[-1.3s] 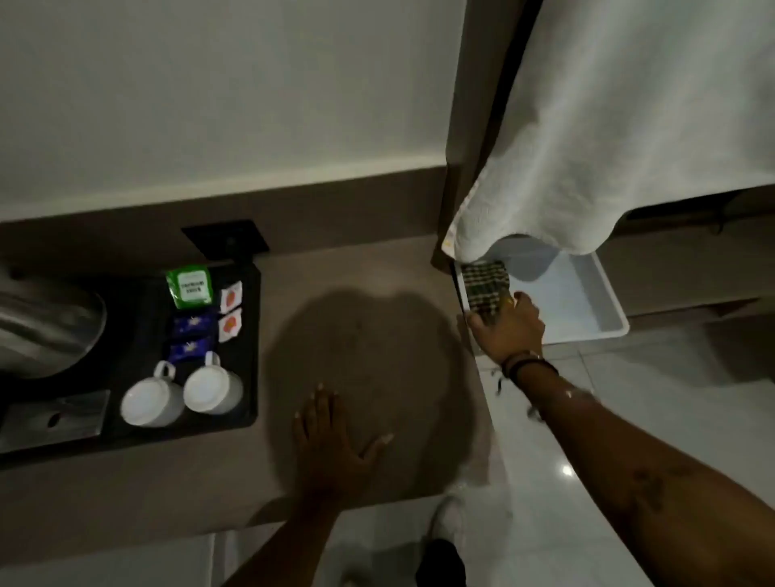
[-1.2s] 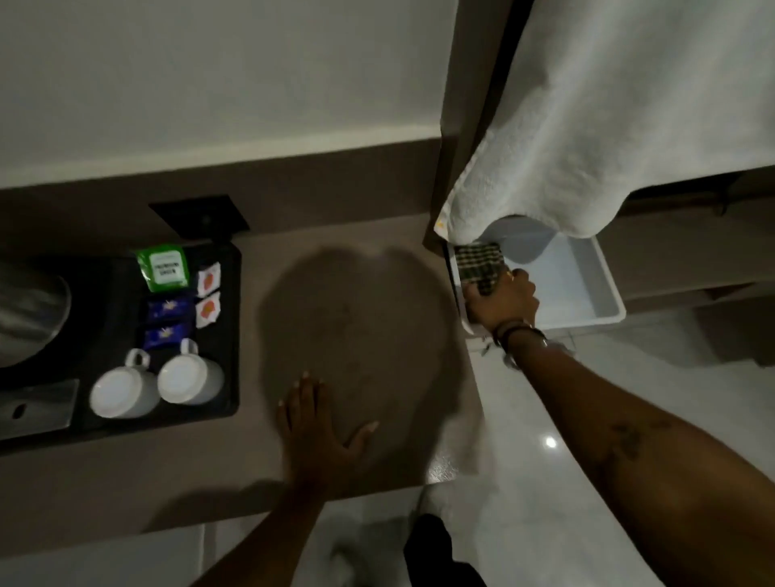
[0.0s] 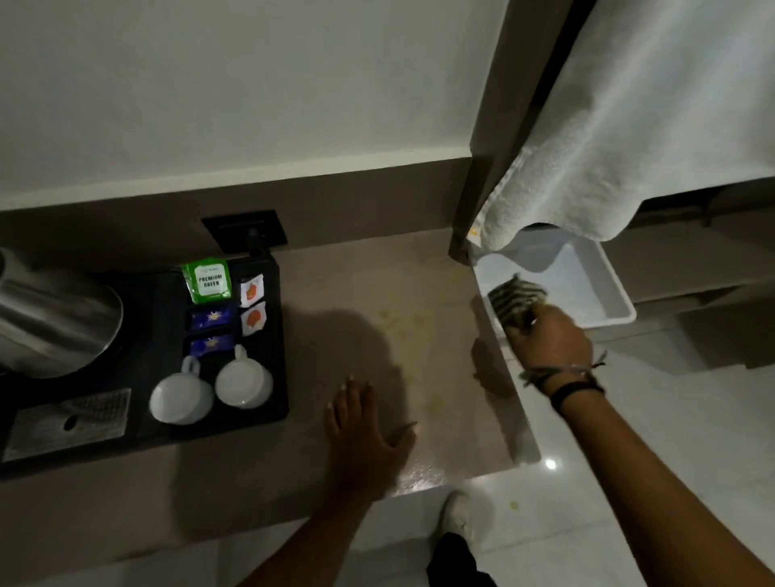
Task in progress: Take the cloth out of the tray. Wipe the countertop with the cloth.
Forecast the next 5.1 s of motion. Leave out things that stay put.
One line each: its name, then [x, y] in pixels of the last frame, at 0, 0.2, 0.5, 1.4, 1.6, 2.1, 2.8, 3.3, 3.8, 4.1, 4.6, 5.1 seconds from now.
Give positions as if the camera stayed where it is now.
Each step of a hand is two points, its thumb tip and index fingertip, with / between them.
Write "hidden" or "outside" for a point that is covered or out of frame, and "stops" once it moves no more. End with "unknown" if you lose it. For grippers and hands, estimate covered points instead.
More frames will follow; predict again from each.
checkered cloth: [516, 303] [419, 394] [423, 406] [418, 402] [430, 370] [453, 348] [357, 289] [393, 275] [442, 310] [315, 307] [378, 310] [409, 347]
left hand: [412, 431]/[369, 397] [367, 457]/[343, 407] [307, 496]/[308, 438] [306, 514]/[322, 450] [306, 514]/[322, 453] [306, 506]/[325, 454] stops
right hand: [503, 333]/[515, 332] [404, 418]/[430, 406] [420, 400]/[445, 366] [390, 437]/[411, 389] [383, 384]/[418, 346] [417, 338]/[454, 313] [329, 323]/[342, 292] [363, 281]/[379, 256] [406, 297]/[424, 277] [297, 330]/[299, 298] [347, 344]/[360, 310] [369, 355]/[400, 325]

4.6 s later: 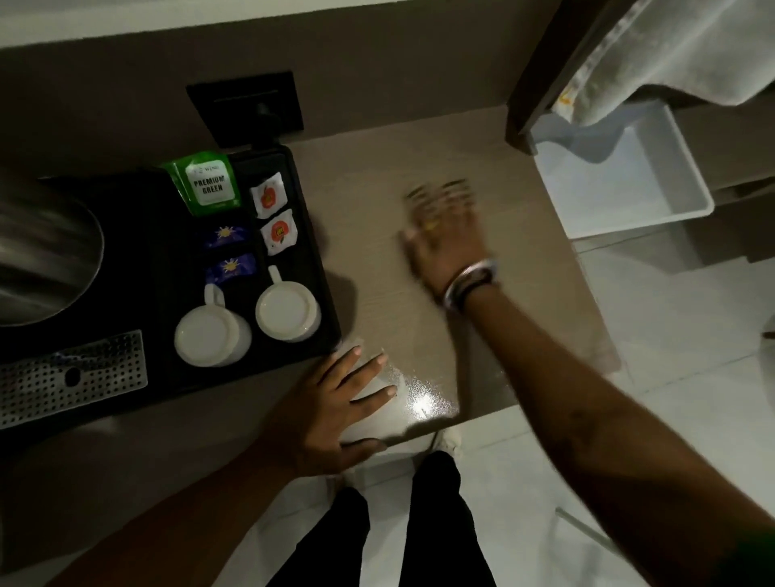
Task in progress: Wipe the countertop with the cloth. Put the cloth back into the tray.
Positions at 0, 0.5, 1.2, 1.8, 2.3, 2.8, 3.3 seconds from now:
checkered cloth: [441, 213] [484, 257] [435, 318] [402, 285] [371, 225] [487, 339] [587, 189]
left hand: [382, 439]/[390, 384] [380, 439]/[388, 384] [380, 441]/[390, 385] [382, 442]/[391, 387] [382, 440]/[390, 384] [391, 436]/[390, 391] [506, 270]/[466, 253]
right hand: [402, 258]/[411, 216] [435, 269]/[462, 232] [422, 343]/[425, 300] [404, 324]/[391, 284] [357, 258]/[348, 214] [504, 364]/[508, 343] [604, 170]/[586, 168]

